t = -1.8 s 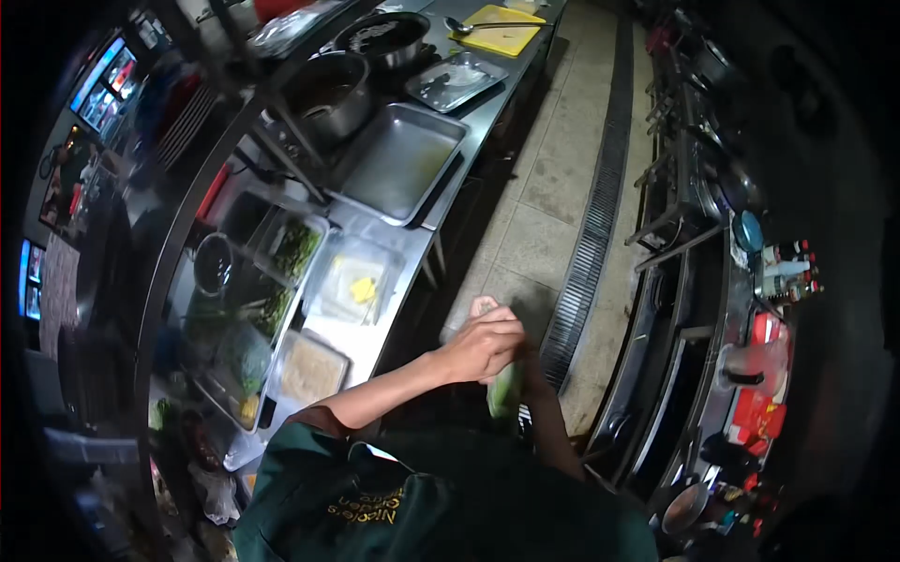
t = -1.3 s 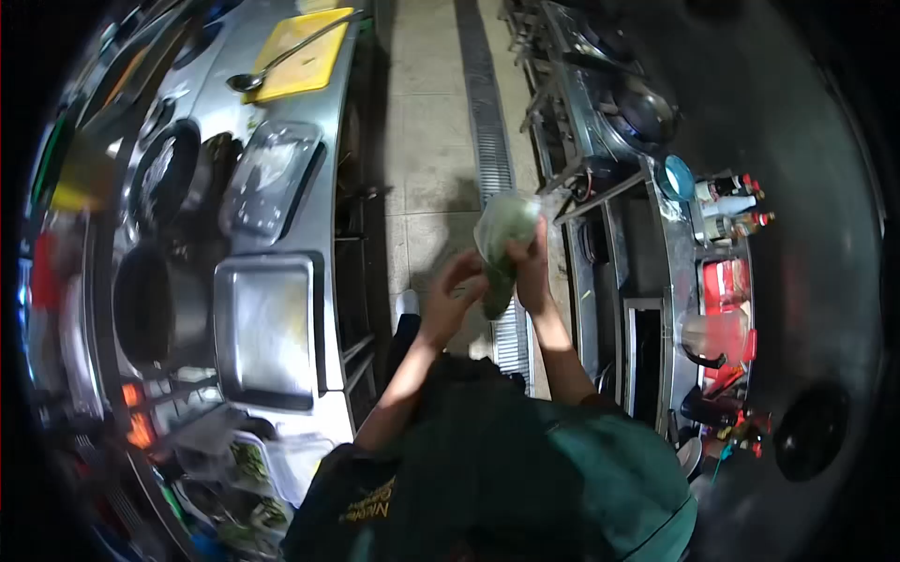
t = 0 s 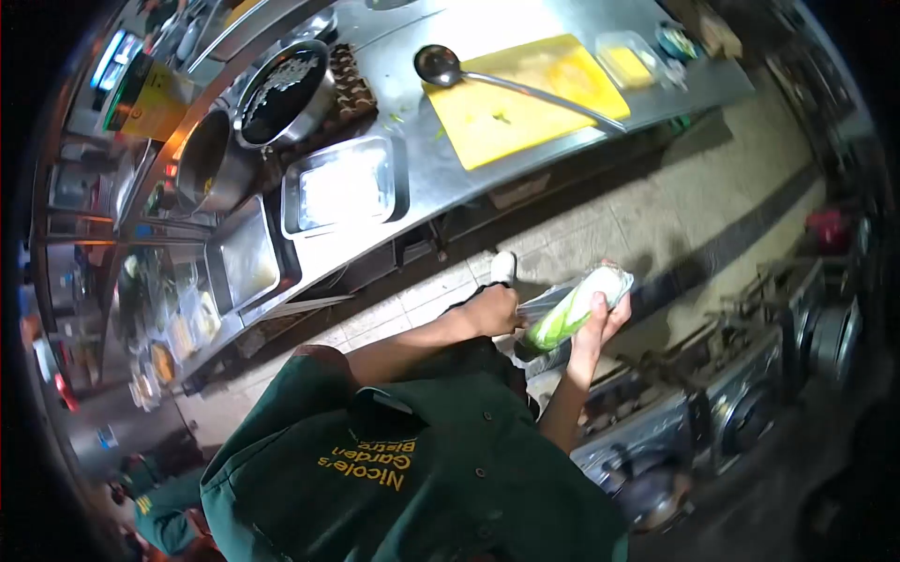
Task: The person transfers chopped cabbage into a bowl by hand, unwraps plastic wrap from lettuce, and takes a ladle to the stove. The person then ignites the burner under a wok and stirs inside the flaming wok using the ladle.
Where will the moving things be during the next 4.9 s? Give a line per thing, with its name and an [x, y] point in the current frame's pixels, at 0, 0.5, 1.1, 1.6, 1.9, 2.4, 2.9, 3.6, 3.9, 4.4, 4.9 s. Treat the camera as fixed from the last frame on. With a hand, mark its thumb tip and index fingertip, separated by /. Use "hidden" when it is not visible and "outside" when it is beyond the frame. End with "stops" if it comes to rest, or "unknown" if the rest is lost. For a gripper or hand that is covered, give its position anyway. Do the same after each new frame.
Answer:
head of green lettuce: [574, 311] [586, 154] [567, 116] [592, 100] [554, 108] [578, 77] [590, 78] [590, 78] [590, 78] hidden hidden
clear plastic wrap: [551, 306] [585, 177] [541, 164] [579, 114] [561, 73] [499, 58] [528, 63] [548, 55] [548, 55] [548, 55] hidden
long steel ladle: [509, 86] [509, 86] [509, 86] [509, 86] [509, 86] [509, 86] [494, 82] [363, 75] [242, 147] [225, 142] [228, 141]
left hand: [525, 324]/[515, 314] [527, 149]/[531, 148] [494, 125]/[505, 137] outside/[556, 4] outside outside [562, 3]/[560, 2] [467, 132]/[471, 135] [452, 329]/[458, 327] [579, 359]/[580, 353] [574, 321]/[572, 317]
right hand: [600, 295]/[611, 268] [572, 138]/[577, 129] [571, 67]/[542, 86] [580, 55]/[551, 64] [567, 71]/[547, 75] [557, 21]/[551, 17] [582, 122]/[564, 106] [487, 57]/[458, 45] [276, 137]/[259, 130] [225, 142]/[219, 139] [236, 136]/[227, 133]

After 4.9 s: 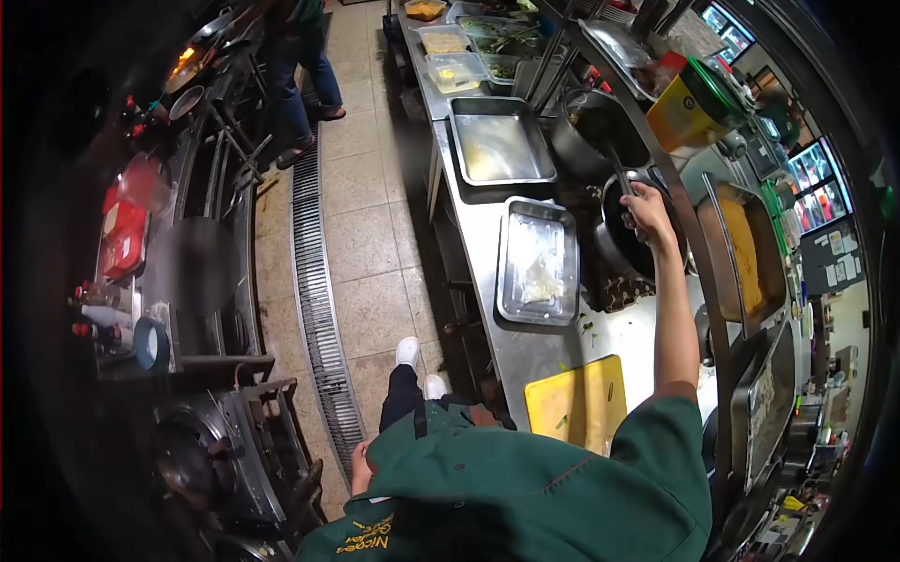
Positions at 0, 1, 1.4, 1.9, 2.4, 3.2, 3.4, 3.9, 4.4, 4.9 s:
long steel ladle: [620, 171] [647, 181] [592, 170] [238, 352] [191, 446] [187, 460] [181, 439] [190, 457] stops
left hand: [371, 447]/[375, 446] [386, 489]/[385, 487] [391, 499]/[390, 500] [354, 537]/[358, 533] [417, 556]/[416, 553] [407, 561]/[409, 556] outside/[405, 560] [385, 559]/[388, 554] [267, 493]/[269, 481] [224, 452]/[225, 444]
right hand: [624, 198]/[630, 183] [651, 190]/[642, 194] [647, 272]/[633, 240] [257, 501]/[246, 458] [196, 476]/[193, 473] [186, 496]/[188, 494] [181, 477]/[183, 474] [179, 486]/[184, 488] [173, 474]/[175, 473] [165, 458]/[169, 452]

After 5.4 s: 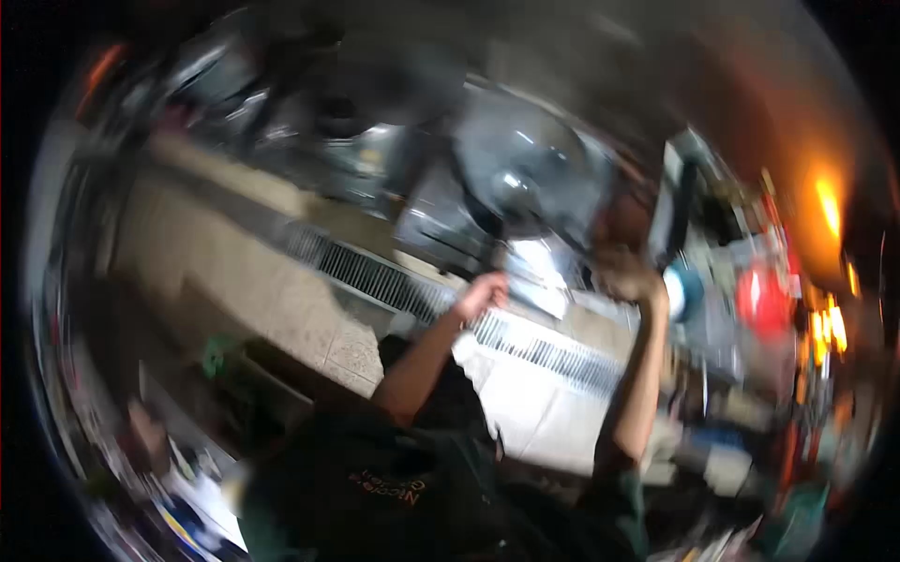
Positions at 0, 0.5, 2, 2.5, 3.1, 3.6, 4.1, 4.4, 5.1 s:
long steel ladle: [560, 232] [538, 225] [507, 201] [529, 225] [526, 211] [508, 209] [500, 240] [487, 253] [474, 231]
wok with wooden handle: [517, 166] [522, 162] [524, 160] [522, 162] [524, 161] [524, 161] [524, 161] [524, 161] [536, 149]
left hand: [505, 280]/[500, 285] [482, 261]/[476, 268] [465, 235]/[473, 254] [465, 235]/[473, 253] [405, 286]/[412, 300] [324, 311]/[324, 313] [363, 305]/[366, 312] [347, 297]/[349, 305] [285, 335]/[291, 337]
right hand: [593, 263]/[590, 259] [569, 247]/[574, 260] [522, 235]/[527, 242] [528, 270]/[534, 255] [522, 265]/[536, 253] [507, 257]/[518, 253] [490, 283]/[500, 289] [460, 297]/[483, 294] [461, 260]/[466, 258]

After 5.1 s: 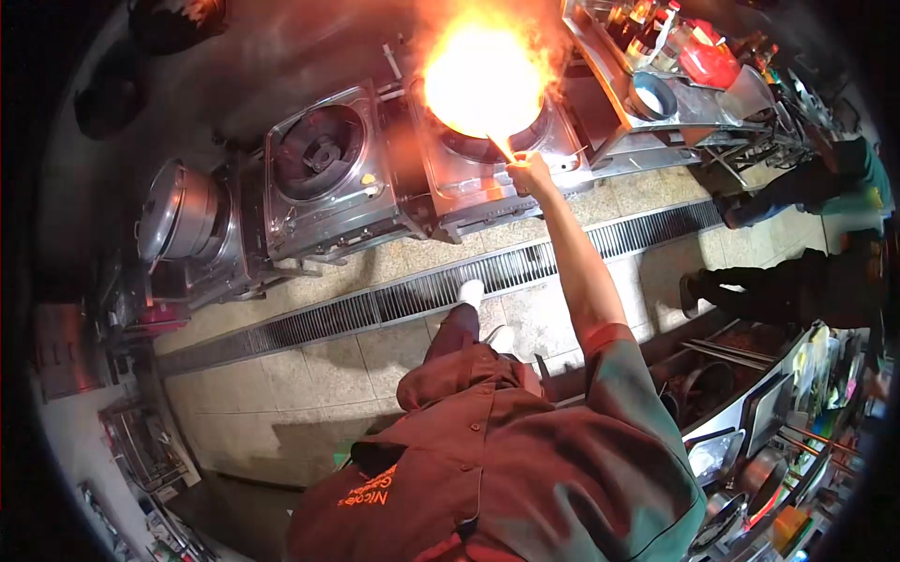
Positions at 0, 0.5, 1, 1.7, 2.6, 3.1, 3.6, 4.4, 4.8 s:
long steel ladle: [501, 143] [502, 122] [488, 135] [511, 104] [592, 199] [623, 325] [605, 343] [606, 329] [604, 331]
left hand: [407, 366]/[412, 365] [367, 310]/[373, 309] [361, 332]/[366, 335] [371, 331]/[375, 334] [420, 326]/[423, 329] [559, 248]/[545, 249] [554, 199]/[547, 206] stops
right hand: [508, 167]/[510, 166] [523, 150]/[527, 151] [509, 163]/[511, 154] [534, 174]/[534, 146] [597, 285]/[603, 273] [603, 374]/[611, 368] [590, 382]/[594, 379] [595, 369]/[600, 366] [593, 371]/[596, 368]

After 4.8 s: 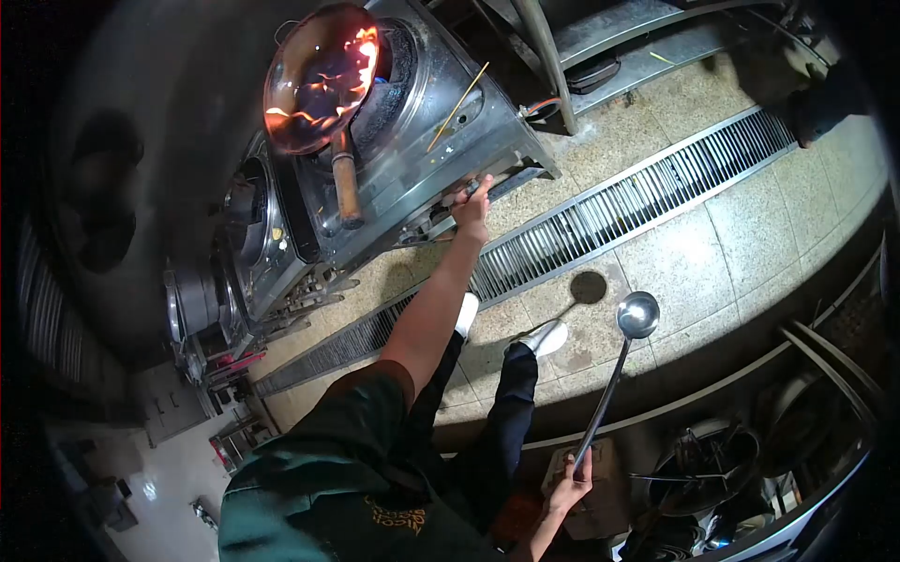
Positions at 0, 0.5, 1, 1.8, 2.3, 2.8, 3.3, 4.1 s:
long steel ladle: [612, 382] [613, 385] [614, 384] [419, 222] [256, 122] [233, 185] [232, 147] [211, 185]
left hand: [487, 177]/[478, 187] [489, 177]/[478, 183] [492, 179]/[477, 179] [435, 354]/[435, 347] [348, 394]/[353, 402] [324, 360]/[338, 371] [338, 354]/[348, 359] [323, 341]/[336, 348]
right hand: [570, 459]/[585, 447] [573, 460]/[589, 449] [570, 465]/[587, 454] [448, 466]/[482, 437] [279, 173]/[280, 149] [237, 241]/[257, 221] [244, 210]/[252, 189] [210, 249]/[234, 222]

